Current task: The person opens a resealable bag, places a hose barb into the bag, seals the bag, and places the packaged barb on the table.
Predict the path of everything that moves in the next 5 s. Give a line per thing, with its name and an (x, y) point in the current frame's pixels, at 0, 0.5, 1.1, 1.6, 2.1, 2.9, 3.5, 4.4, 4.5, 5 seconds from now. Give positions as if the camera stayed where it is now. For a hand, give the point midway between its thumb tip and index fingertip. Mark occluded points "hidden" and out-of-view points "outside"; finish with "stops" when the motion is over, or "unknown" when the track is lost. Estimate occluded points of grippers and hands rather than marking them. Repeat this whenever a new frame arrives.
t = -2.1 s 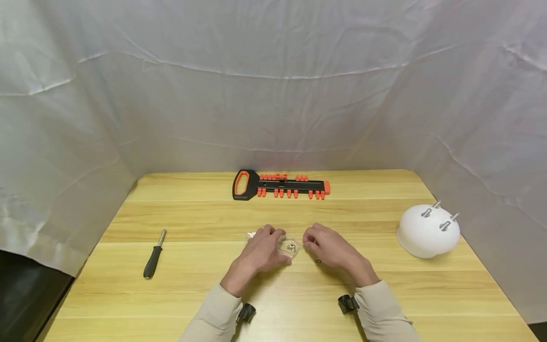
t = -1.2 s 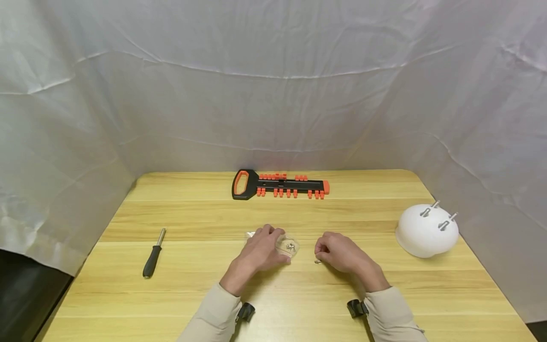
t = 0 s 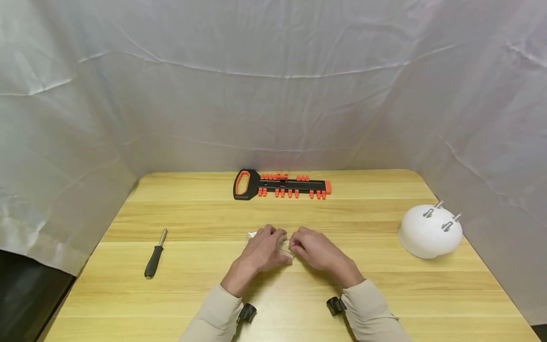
small metal hose barb: (319, 262) (319, 262) (319, 262) (319, 260) (310, 248) (291, 249) hidden hidden hidden hidden
small metal hose barb: hidden hidden (318, 262) (318, 262) (318, 262) hidden hidden (316, 262) (315, 262) (304, 255)
right hand: (294, 249) (307, 249) (321, 260) (323, 261) (312, 248) (294, 247) (312, 250) (319, 263) (318, 263) (310, 251)

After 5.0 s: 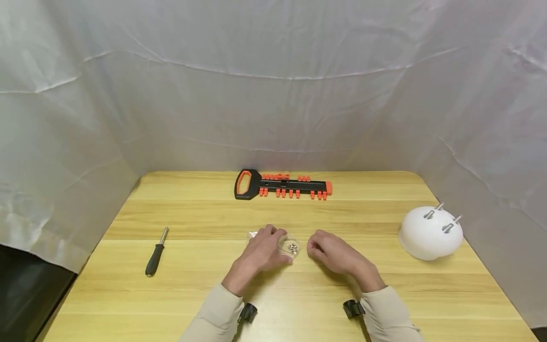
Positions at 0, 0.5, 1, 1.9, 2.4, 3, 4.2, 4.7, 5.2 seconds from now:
clear resealable plastic bag: (287, 247) (287, 248) (287, 247) (285, 249) (277, 248) (272, 250) (279, 255) (283, 256) (293, 259)
small metal hose barb: (305, 255) (294, 249) hidden hidden hidden hidden hidden hidden hidden
left hand: (291, 245) (291, 246) (291, 246) (281, 243) (271, 235) (254, 237) (255, 251) (259, 259) (273, 277)
right hand: (311, 251) (297, 248) (307, 238) (299, 252) (295, 260) (296, 261) (309, 251) (311, 245) (311, 236)

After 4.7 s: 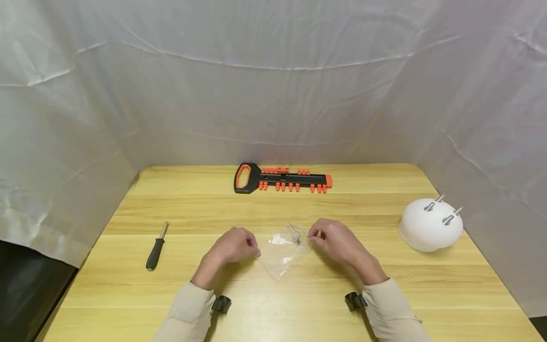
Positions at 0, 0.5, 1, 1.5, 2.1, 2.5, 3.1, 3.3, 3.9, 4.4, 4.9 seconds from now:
clear resealable plastic bag: (283, 250) (293, 253) (296, 245) (297, 225) (296, 223) (293, 228) (290, 230) (290, 231) (295, 232) stops
left hand: (259, 254) (273, 270) (279, 267) (282, 245) (281, 220) (282, 217) (276, 210) (276, 212) (279, 213) (282, 214) (285, 215)
right hand: (311, 238) (311, 230) (310, 218) (319, 203) (316, 206) (317, 208) (308, 230) (311, 230) (315, 213) (311, 214) (306, 216)

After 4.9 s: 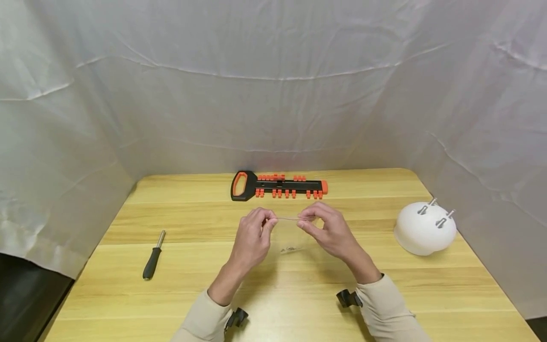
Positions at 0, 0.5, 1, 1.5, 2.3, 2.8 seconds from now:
clear resealable plastic bag: (290, 237) (289, 236) (288, 239) (290, 240) (288, 254) (288, 251)
left hand: (279, 220) (281, 221) (286, 222) (282, 223) (275, 233) (271, 223)
right hand: (301, 221) (294, 222) (288, 224) (295, 226) (312, 232) (303, 223)

